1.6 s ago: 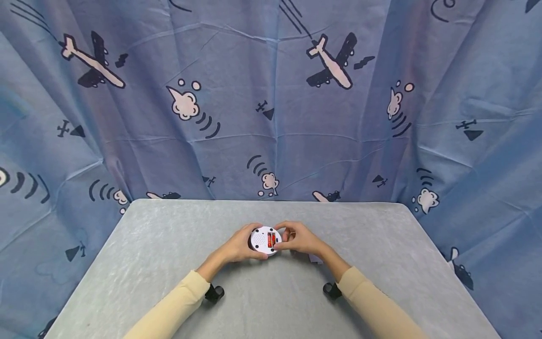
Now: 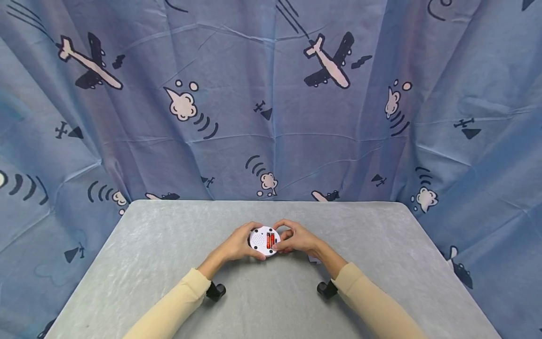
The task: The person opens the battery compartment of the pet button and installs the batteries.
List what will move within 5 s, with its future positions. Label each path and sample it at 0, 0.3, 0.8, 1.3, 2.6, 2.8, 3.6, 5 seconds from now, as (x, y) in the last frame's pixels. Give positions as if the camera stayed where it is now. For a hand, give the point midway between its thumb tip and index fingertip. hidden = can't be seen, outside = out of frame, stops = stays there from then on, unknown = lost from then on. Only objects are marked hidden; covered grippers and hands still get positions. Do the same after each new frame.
white battery cover: (314, 259) (314, 259) (314, 259) (314, 259) (319, 258) (320, 257) (316, 243) (277, 237)
right hand: (282, 238) (281, 237) (298, 232) (320, 242) (327, 259) (328, 259) (324, 245) (286, 238)

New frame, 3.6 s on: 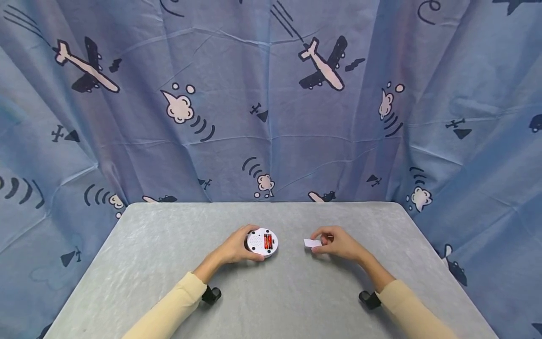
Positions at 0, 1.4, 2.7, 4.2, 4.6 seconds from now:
white battery cover: (313, 243) (274, 237) (268, 242) stops
right hand: (321, 245) (283, 238) stops

